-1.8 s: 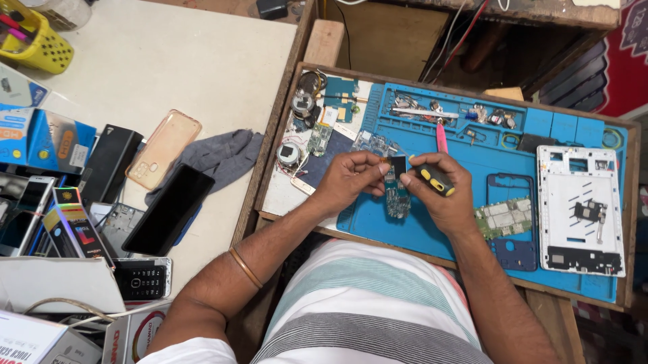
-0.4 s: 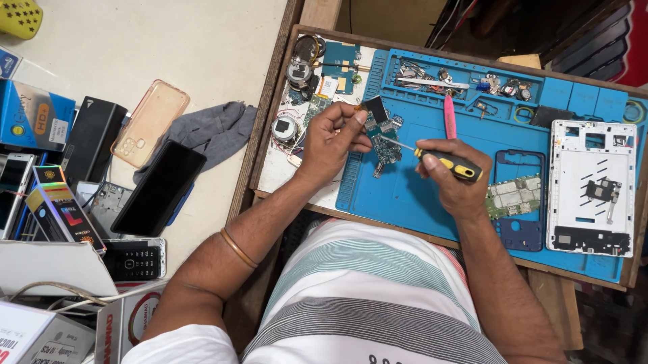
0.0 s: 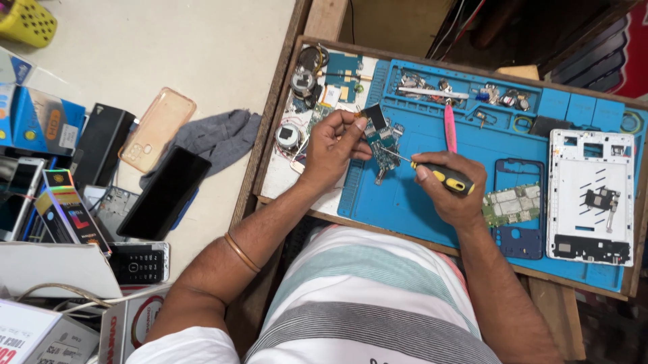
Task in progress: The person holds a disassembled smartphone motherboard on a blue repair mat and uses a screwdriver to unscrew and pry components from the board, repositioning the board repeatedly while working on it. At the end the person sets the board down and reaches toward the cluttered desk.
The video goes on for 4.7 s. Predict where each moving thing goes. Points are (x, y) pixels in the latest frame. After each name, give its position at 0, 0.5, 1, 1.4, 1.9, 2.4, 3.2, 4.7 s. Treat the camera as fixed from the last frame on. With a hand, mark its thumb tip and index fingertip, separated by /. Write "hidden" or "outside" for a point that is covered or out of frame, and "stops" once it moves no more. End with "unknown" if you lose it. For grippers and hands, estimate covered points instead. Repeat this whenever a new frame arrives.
teal smartphone motherboard with black patch: (380, 139) (377, 135) (376, 132) (375, 130) (373, 129) (374, 129) (370, 125) (374, 128)
black and yellow screwdriver: (436, 173) (428, 180) (426, 181) (421, 184) (417, 188) (428, 182) (426, 183) (439, 172)
left hand: (360, 122)/(364, 126) (358, 119)/(363, 124) (356, 116)/(360, 122) (353, 114)/(357, 120) stops
right hand: (419, 170)/(416, 158) (411, 174)/(410, 160) (409, 172)/(411, 158) (406, 177)/(407, 165) (400, 181)/(401, 172) (411, 174)/(409, 164) (409, 176)/(409, 166) (423, 165)/(423, 154)

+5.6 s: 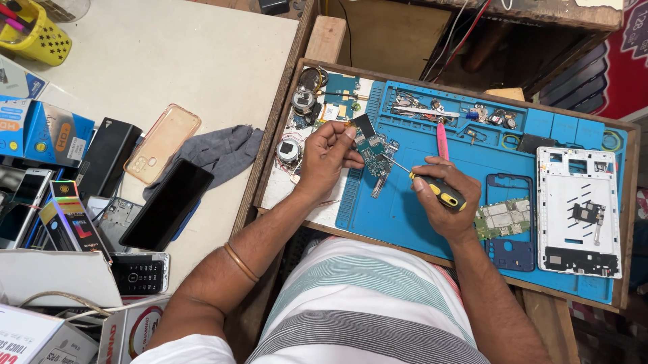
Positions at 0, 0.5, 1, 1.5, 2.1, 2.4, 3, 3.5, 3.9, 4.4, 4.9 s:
black and yellow screwdriver: (432, 188) (432, 187) (434, 188) (433, 188) (432, 188) (443, 181) (413, 203) (417, 202) (418, 202) (423, 196) (426, 195)
right hand: (418, 181)/(416, 172) (417, 181)/(415, 173) (419, 181)/(417, 171) (418, 181)/(416, 173) (417, 182)/(414, 174) (430, 174)/(427, 166) (394, 190)/(399, 185) (400, 190)/(403, 184) (398, 190)/(403, 185) (407, 184)/(409, 176) (409, 186)/(411, 179)

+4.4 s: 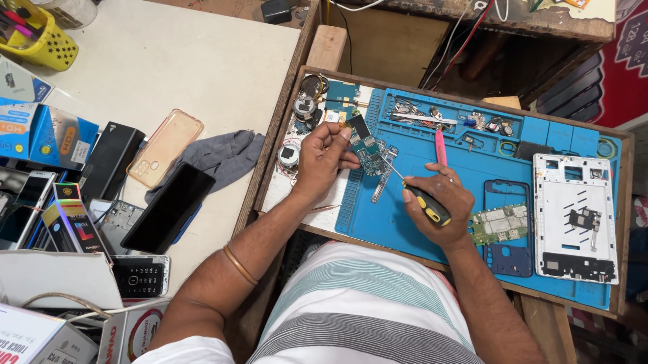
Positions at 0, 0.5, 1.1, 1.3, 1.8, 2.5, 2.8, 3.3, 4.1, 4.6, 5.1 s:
teal smartphone motherboard with black patch: (366, 147) (365, 145) (368, 147) (370, 149) (369, 139) (397, 182) (403, 180) (401, 181) (401, 182) (404, 180) (400, 184)
black and yellow screwdriver: (422, 201) (425, 200) (424, 203) (422, 200) (458, 186) (428, 185) (434, 179) (431, 182) (430, 179) (433, 176) (429, 181)
left hand: (346, 131)/(351, 135) (346, 131)/(350, 136) (348, 132)/(354, 137) (350, 134)/(354, 137) (341, 128)/(345, 133) (381, 171)/(389, 165) (383, 181)/(390, 161) (375, 165)/(381, 161) (380, 169)/(383, 162) (379, 170)/(389, 163) (380, 171)/(385, 171)
right hand: (406, 190)/(408, 182) (408, 192)/(409, 184) (406, 194)/(406, 189) (407, 193)/(407, 185) (447, 174)/(447, 168) (406, 185)/(415, 165) (412, 181)/(421, 162) (410, 183)/(420, 164) (410, 183)/(419, 163) (413, 179)/(422, 159) (407, 183)/(415, 163)

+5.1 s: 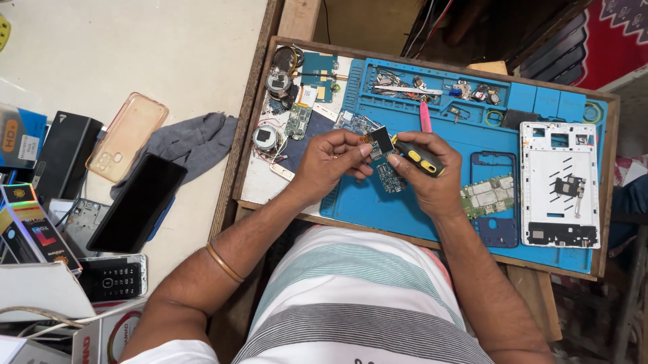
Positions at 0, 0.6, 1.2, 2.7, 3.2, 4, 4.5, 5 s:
teal smartphone motherboard with black patch: (385, 161) (361, 122) (362, 125) (358, 120) (358, 125) (357, 133) (348, 134) (333, 134)
black and yellow screwdriver: (414, 156) (428, 162) (438, 151) (410, 167) (410, 168) (427, 167) (646, 206) (623, 231)
left hand: (364, 148)/(369, 147) (334, 115)/(337, 121) (337, 116)/(342, 123) (335, 114)/(339, 117) (338, 114)/(342, 116) (334, 124)/(337, 125) (324, 123)/(326, 125) (310, 125)/(314, 128)
right hand: (392, 159)/(400, 138) (414, 157)/(418, 142) (427, 145)/(426, 133) (393, 165)/(396, 152) (393, 166)/(397, 151) (409, 160)/(414, 148) (619, 189)/(632, 188) (601, 207)/(604, 203)

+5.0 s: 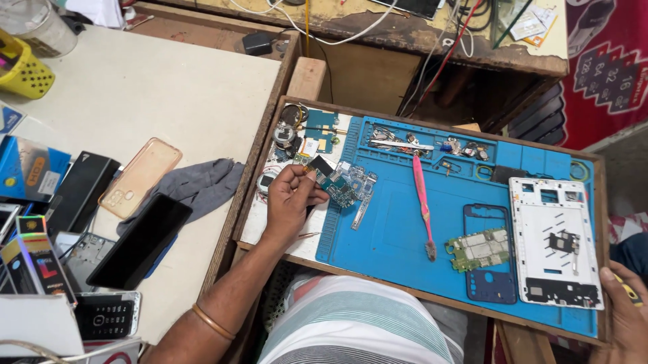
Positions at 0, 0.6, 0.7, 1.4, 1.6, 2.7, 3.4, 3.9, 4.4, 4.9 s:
teal smartphone motherboard with black patch: (333, 182) (318, 207) (318, 218) (346, 256) (333, 246) (347, 218) (350, 184) (353, 190) (356, 198) (357, 195)
black and yellow screwdriver: (628, 291) hidden hidden hidden hidden (626, 282) (525, 242) (418, 236) (418, 236) (406, 246)
pink toothbrush: (423, 202) (423, 202) (423, 202) (423, 202) (423, 202) (423, 202) (423, 202) (423, 202) (441, 189) (460, 203)
left hand: (312, 173)/(315, 176) (296, 201)/(299, 201) (295, 213)/(298, 212) (332, 260)/(326, 250) (314, 248)/(314, 245) (330, 208)/(332, 206) (330, 172)/(333, 174) (334, 178)/(338, 178) (340, 183)/(342, 181) (341, 183)/(344, 180)
right hand: (602, 265)/(605, 261) (604, 251)/(609, 249) (604, 249)/(609, 248) unknown

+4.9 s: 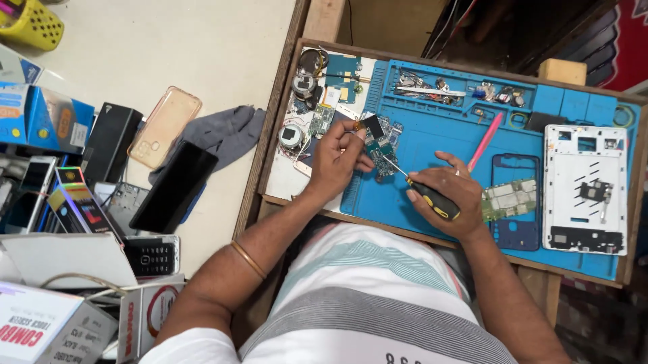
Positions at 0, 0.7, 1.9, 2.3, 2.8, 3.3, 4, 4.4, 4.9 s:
teal smartphone motherboard with black patch: (379, 146) (388, 161) (403, 193) (406, 191) (408, 192) (405, 184) (407, 184) (419, 181) (412, 186)
black and yellow screwdriver: (428, 196) (447, 184) (439, 185) (443, 182) (442, 181) (441, 180) (442, 180) (451, 174) (444, 179)
left hand: (362, 133)/(365, 130) (373, 147)/(377, 138) (393, 174)/(395, 170) (393, 176)/(396, 165) (394, 175)/(400, 174) (388, 166)/(395, 167) (388, 164)/(397, 166) (391, 175)/(406, 163) (393, 174)/(402, 164)
right hand: (412, 190)/(415, 177) (427, 177)/(432, 162) (415, 186)/(426, 165) (416, 184)/(428, 162) (417, 183)/(428, 162) (418, 181)/(426, 163) (419, 179)/(426, 162) (431, 174)/(436, 157) (423, 179)/(429, 161)

